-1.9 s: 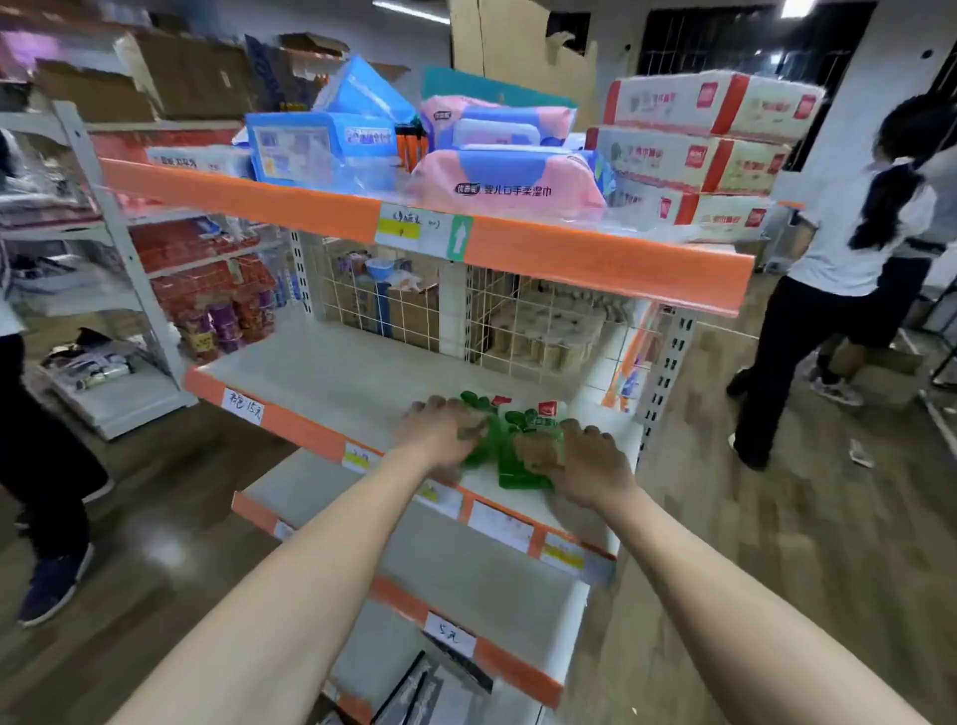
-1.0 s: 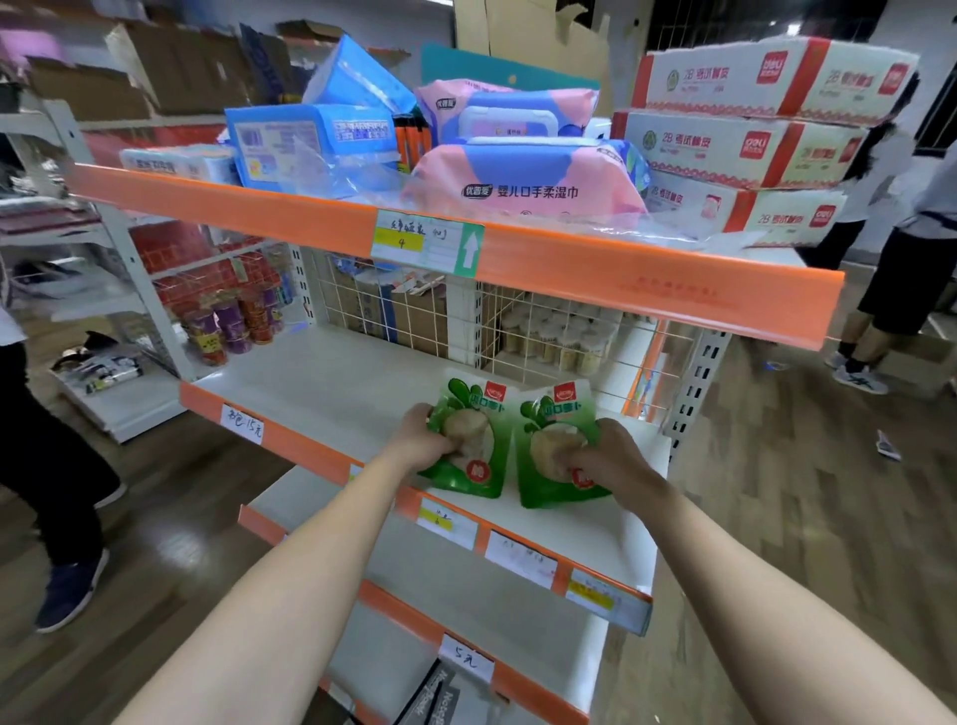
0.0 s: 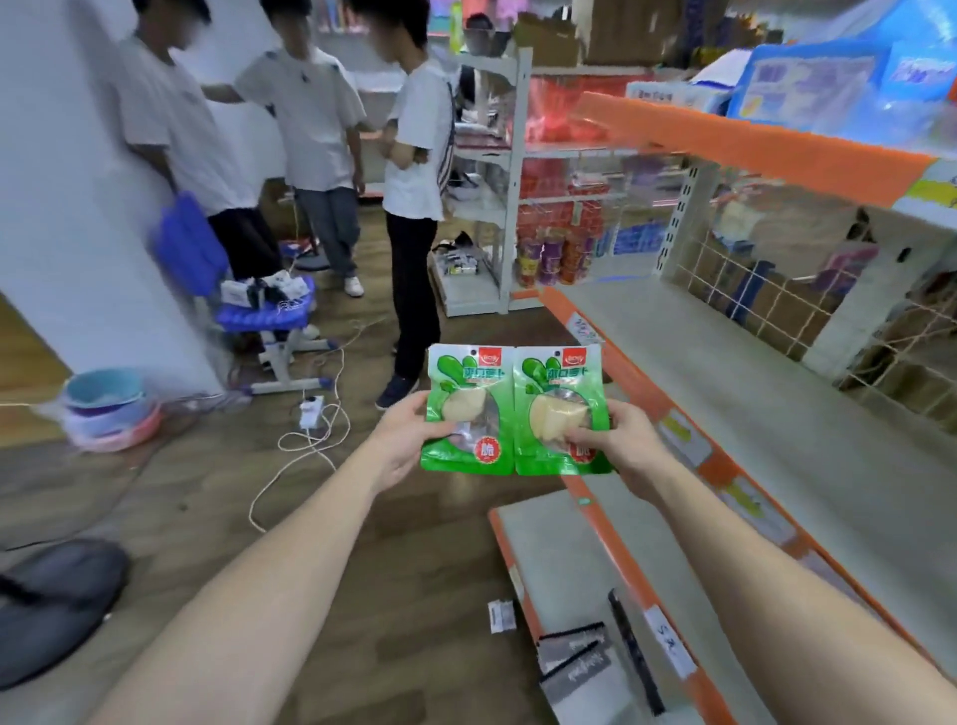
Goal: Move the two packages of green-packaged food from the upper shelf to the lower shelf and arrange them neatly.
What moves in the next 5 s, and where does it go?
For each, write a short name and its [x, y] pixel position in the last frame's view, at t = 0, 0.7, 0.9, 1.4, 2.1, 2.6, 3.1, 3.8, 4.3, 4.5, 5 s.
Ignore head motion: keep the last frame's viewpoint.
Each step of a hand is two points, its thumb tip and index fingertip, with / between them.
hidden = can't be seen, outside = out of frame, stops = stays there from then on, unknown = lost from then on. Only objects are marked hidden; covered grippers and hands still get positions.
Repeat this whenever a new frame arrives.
green snack packet: [470, 410] [374, 385] [367, 356] [386, 288] [462, 234] [523, 216] [620, 220] [755, 241] [822, 277] [827, 289] [796, 324]
green snack packet: [561, 410] [445, 380] [431, 354] [445, 301] [504, 245] [556, 234] [646, 236] [767, 262] [809, 295] [807, 303] [773, 335]
left hand: [460, 433]/[457, 405] [365, 409]/[362, 384] [360, 376]/[359, 355] [384, 301]/[385, 291] [457, 244]/[459, 239] [519, 222]/[523, 221] [611, 226]/[619, 226] [746, 245]/[757, 245] [812, 275]/[824, 285] [816, 291]/[831, 295] [786, 322]/[801, 333]
right hand: [564, 443]/[569, 420] [442, 398]/[449, 383] [426, 367]/[435, 357] [439, 309]/[448, 305] [498, 250]/[508, 248] [548, 239]/[558, 239] [639, 241]/[649, 242] [754, 267]/[770, 268] [796, 293]/[812, 302] [793, 301]/[812, 310] [757, 330]/[771, 340]

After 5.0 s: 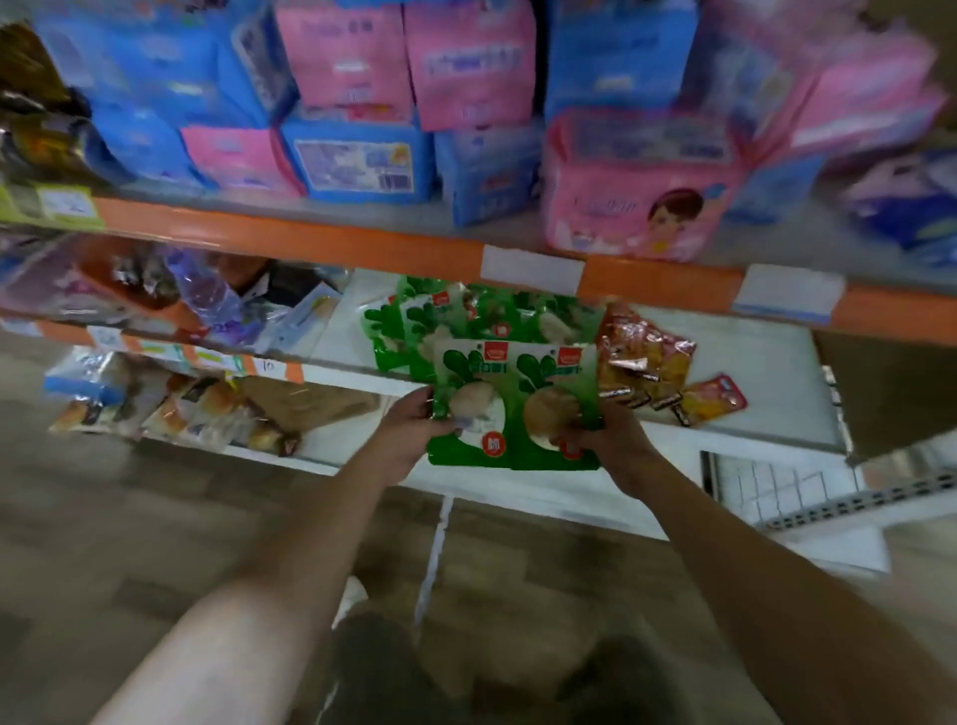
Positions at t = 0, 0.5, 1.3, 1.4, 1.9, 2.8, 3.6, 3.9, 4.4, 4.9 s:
green snack packet: [473, 404] [455, 474] [442, 444] [439, 438] [442, 412] [444, 395] [442, 382] stops
green snack packet: [555, 407] [513, 477] [493, 449] [491, 443] [482, 413] [490, 418] [438, 405] stops
left hand: [466, 428]/[459, 398] [450, 489]/[448, 467] [436, 458]/[432, 436] [433, 451]/[430, 429] [437, 418]/[430, 402] [444, 412]/[452, 396] [401, 415]/[407, 400] [405, 415]/[410, 400] [408, 418]/[413, 403] [434, 415]/[433, 394]
right hand: [560, 444]/[561, 407] [515, 497]/[517, 481] [492, 467]/[496, 455] [491, 462]/[492, 451] [479, 424]/[483, 413] [488, 429]/[492, 419] [436, 412]/[447, 404] [433, 415]/[442, 391] [433, 413]/[437, 391] [444, 411]/[457, 389]

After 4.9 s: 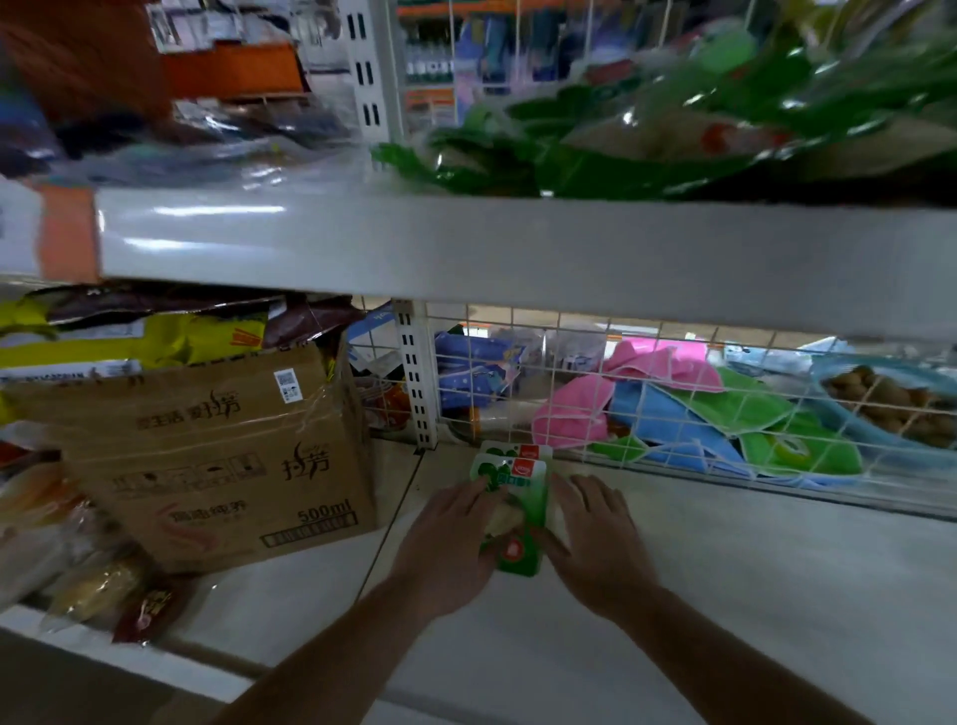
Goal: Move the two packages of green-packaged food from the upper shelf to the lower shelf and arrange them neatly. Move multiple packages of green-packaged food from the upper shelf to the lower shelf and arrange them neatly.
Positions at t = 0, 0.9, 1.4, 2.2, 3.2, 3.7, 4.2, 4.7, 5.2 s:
green snack packet: [658, 135] [658, 135] [658, 135] [646, 92] outside outside [799, 509] [517, 615] [489, 508]
green snack packet: [890, 142] [890, 142] [890, 142] [906, 157] [952, 125] outside outside [696, 585] [592, 499]
left hand: [507, 531]/[502, 480] [875, 675]/[746, 484] unknown
right hand: [533, 519]/[554, 473] outside/[909, 481] unknown

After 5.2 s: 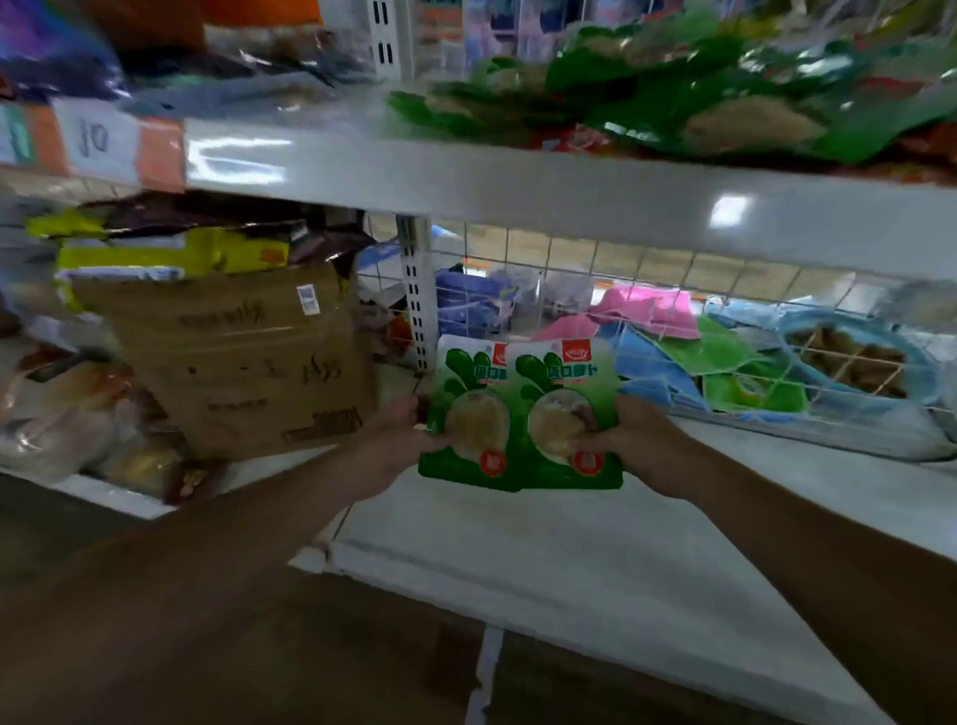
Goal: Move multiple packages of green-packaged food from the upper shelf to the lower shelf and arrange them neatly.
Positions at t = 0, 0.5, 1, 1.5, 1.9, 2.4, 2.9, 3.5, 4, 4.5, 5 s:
green snack packet: [476, 414] [467, 445] [479, 450] [490, 412] stops
green snack packet: [565, 416] [567, 431] [563, 434] [468, 463] [467, 471] stops
left hand: [462, 440]/[464, 408] [450, 462]/[445, 443] [461, 452]/[451, 434] [428, 437]/[417, 413] [427, 438]/[419, 416] [433, 440]/[426, 418] [502, 418]/[486, 376] [602, 438]/[585, 352] [817, 337]/[699, 201] [755, 5]/[658, 30] outside
right hand: [568, 447]/[563, 407] [566, 462]/[569, 431] [563, 458]/[569, 436] [466, 481]/[479, 465] [468, 475]/[500, 462] [462, 477]/[501, 469] [531, 432]/[568, 397] [664, 454]/[669, 377] outside/[916, 205] outside/[951, 15] outside

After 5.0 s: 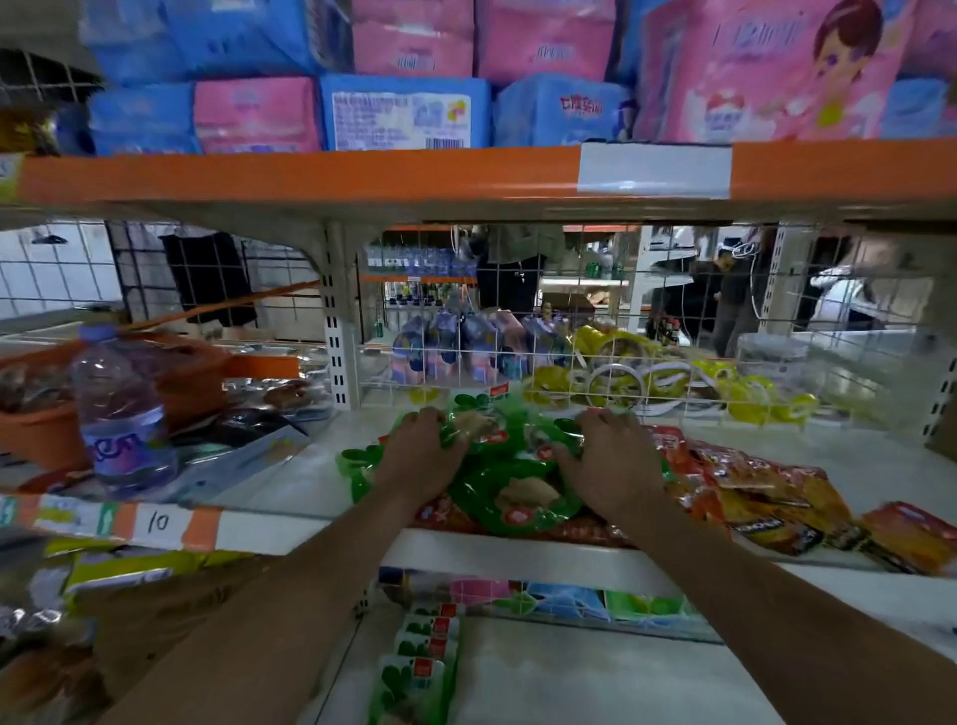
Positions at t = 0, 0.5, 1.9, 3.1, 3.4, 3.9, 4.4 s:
green snack packet: [478, 422] [476, 419] [445, 445] outside [393, 705] outside outside
green snack packet: [553, 438] [530, 434] [589, 461] outside [514, 688] [484, 665] [476, 684]
left hand: [469, 434]/[448, 421] [488, 449]/[451, 415] [426, 496]/[423, 451] outside outside/[387, 695] outside outside
right hand: [552, 441]/[578, 426] [517, 444]/[545, 439] [607, 473]/[596, 447] outside [522, 709]/[519, 676] [494, 684]/[493, 655] [476, 691]/[482, 669]

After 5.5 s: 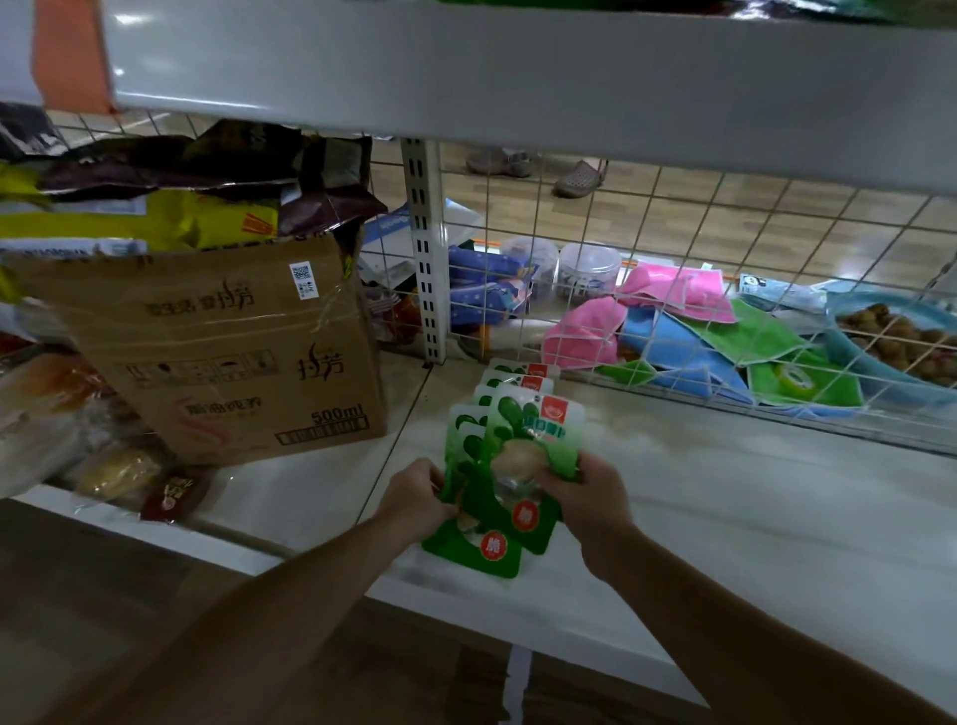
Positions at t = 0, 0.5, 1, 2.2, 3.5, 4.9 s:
green snack packet: [476, 505] [453, 484] [449, 484] [493, 444] stops
green snack packet: [526, 466] [490, 521] [487, 515] [474, 524] [480, 520] [480, 520]
left hand: [457, 507]/[443, 486] [426, 495]/[430, 476] [432, 481]/[430, 480] [450, 521]/[437, 497] [942, 463]/[812, 278] outside
right hand: [533, 473]/[537, 457] [507, 511]/[524, 516] [505, 514]/[522, 505] [490, 521]/[500, 503] outside/[936, 401] outside

